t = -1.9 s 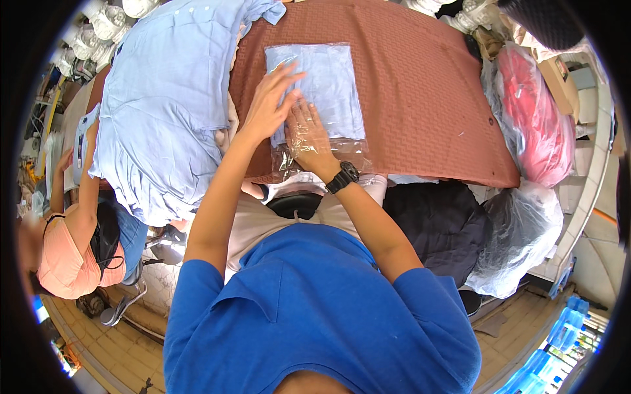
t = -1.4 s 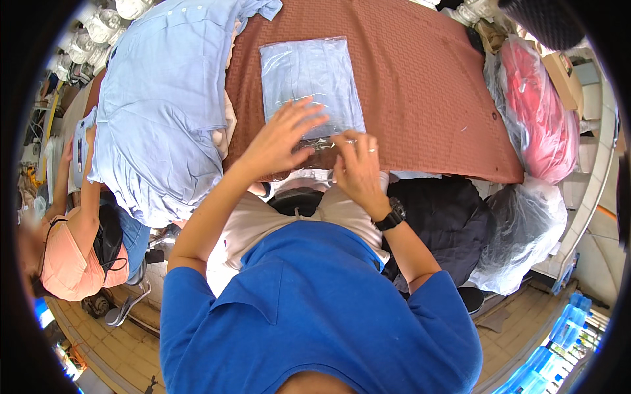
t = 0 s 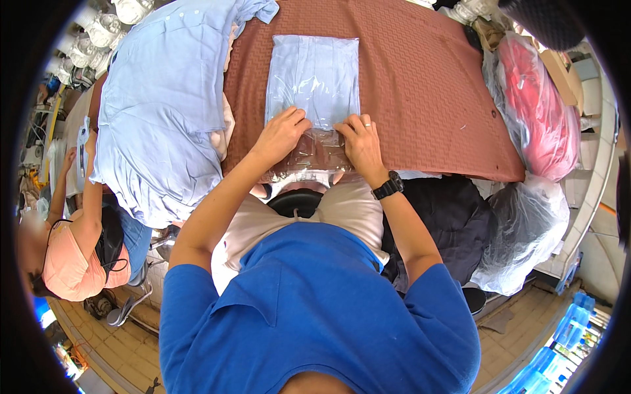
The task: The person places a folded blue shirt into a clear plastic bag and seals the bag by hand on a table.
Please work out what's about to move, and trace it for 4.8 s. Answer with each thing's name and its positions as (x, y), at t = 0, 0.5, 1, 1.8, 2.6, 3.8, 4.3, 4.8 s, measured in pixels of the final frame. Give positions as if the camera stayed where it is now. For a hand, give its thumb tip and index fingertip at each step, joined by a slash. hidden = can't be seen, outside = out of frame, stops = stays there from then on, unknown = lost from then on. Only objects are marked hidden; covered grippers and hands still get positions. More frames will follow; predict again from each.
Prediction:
left hand: (304, 129)/(308, 125) (268, 139)/(286, 131) (259, 152)/(269, 144) (267, 138)/(268, 136) (269, 113)/(268, 116) (274, 107)/(267, 112) (316, 87)/(315, 65) (316, 90)/(316, 67)
right hand: (347, 135)/(338, 127) (352, 146)/(349, 135) (368, 171)/(356, 145) (356, 144)/(357, 141) (358, 110)/(360, 114) (356, 103)/(363, 110) (323, 87)/(325, 64) (323, 88)/(323, 66)

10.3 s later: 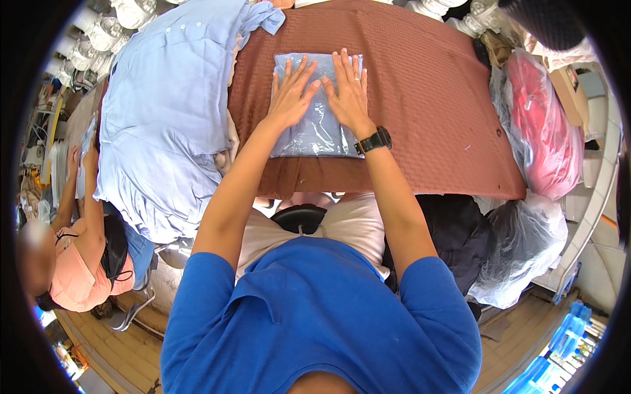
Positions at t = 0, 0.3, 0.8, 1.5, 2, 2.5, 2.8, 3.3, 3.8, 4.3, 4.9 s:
folded blue shirt in clear plastic bag: (318, 103) (318, 103) (319, 103) (318, 105) (317, 105) (317, 103) (320, 102) (308, 87) (319, 104) stops
left hand: (318, 85)/(315, 63) (315, 103)/(319, 81) (315, 104)/(319, 83) (310, 85)/(312, 69) (315, 82)/(311, 63) (293, 70)/(291, 57) (283, 63)/(277, 64) (271, 44)/(270, 44) (238, 128)/(251, 119) (318, 139)/(319, 113) (267, 126)/(260, 115)
right hand: (327, 80)/(335, 58) (320, 100)/(325, 78) (321, 100)/(326, 80) (328, 85)/(333, 65) (325, 82)/(332, 63) (340, 70)/(345, 54) (360, 83)/(369, 83) (356, 64)/(359, 63) (384, 123)/(376, 110) (342, 137)/(350, 116) (358, 131)/(371, 126)

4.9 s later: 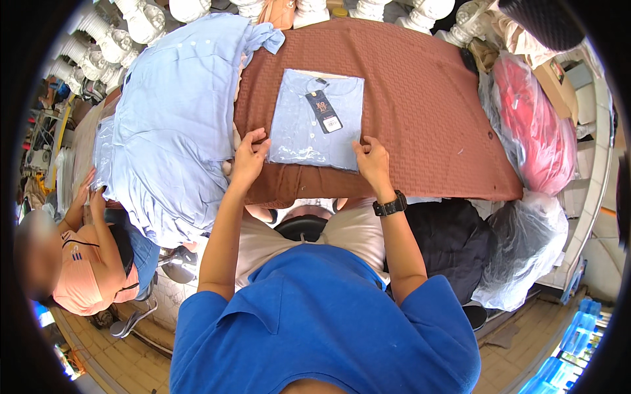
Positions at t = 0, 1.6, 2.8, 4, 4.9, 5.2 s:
folded blue shirt in clear plastic bag: (317, 118) (328, 135) (312, 140) (271, 124) (308, 101) (278, 181)
left hand: (270, 139)/(263, 129) (321, 167)/(326, 158) (287, 147)/(289, 132) (265, 139)/(261, 131) (137, 211)/(92, 177) (40, 218)/(59, 171)
right hand: (355, 141)/(366, 137) (362, 156)/(353, 146) (368, 167)/(356, 159) (298, 186)/(314, 127) (362, 158)/(363, 153) (346, 202)/(348, 195)

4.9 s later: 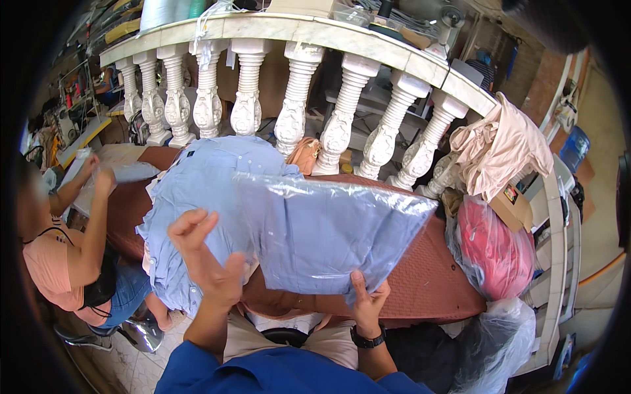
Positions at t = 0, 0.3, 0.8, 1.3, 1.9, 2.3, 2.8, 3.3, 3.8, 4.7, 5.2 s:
folded blue shirt in clear plastic bag: (325, 234) (296, 281) (278, 293) (282, 287) stops
left hand: (239, 251)/(211, 213) (144, 194)/(214, 193) (225, 207)/(295, 254) (180, 210)/(252, 259) (224, 211)/(286, 254) (225, 210)/(283, 251) (227, 209)/(285, 250) (226, 207)/(287, 253) (226, 209)/(287, 249) (229, 212)/(285, 249) (224, 211)/(279, 246)
right hand: (354, 273)/(354, 271) (342, 299)/(342, 296) (324, 308)/(320, 302) stops

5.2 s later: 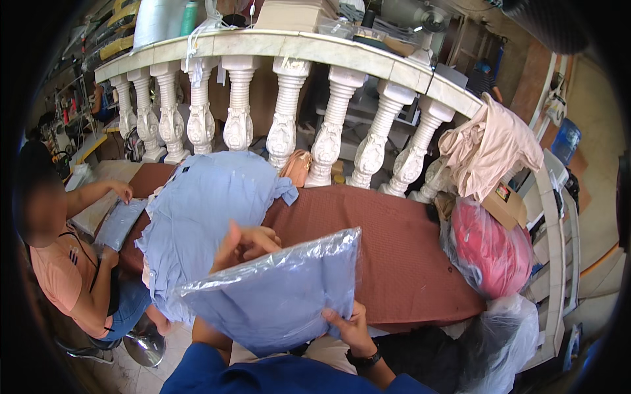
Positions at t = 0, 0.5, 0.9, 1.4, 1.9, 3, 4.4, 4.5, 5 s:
folded blue shirt in clear plastic bag: (280, 295) (357, 236) (321, 275) (319, 281) (323, 276) (349, 263) (348, 270) (345, 271) (326, 281)
left hand: (225, 219)/(277, 251) (274, 238)/(287, 233) (279, 254)/(294, 258) (276, 266)/(271, 259) (283, 275)/(280, 265) (327, 270)/(327, 254) (328, 261)/(329, 258) (322, 260)/(323, 258) (295, 251)/(293, 241)
right hand: (326, 311)/(322, 305) (377, 272)/(382, 258) (324, 313)/(318, 293) (347, 302)/(366, 295) (354, 289)/(365, 280) (359, 261)/(346, 254) (352, 252)/(350, 239) (345, 250)/(345, 238) (325, 257)/(323, 249)

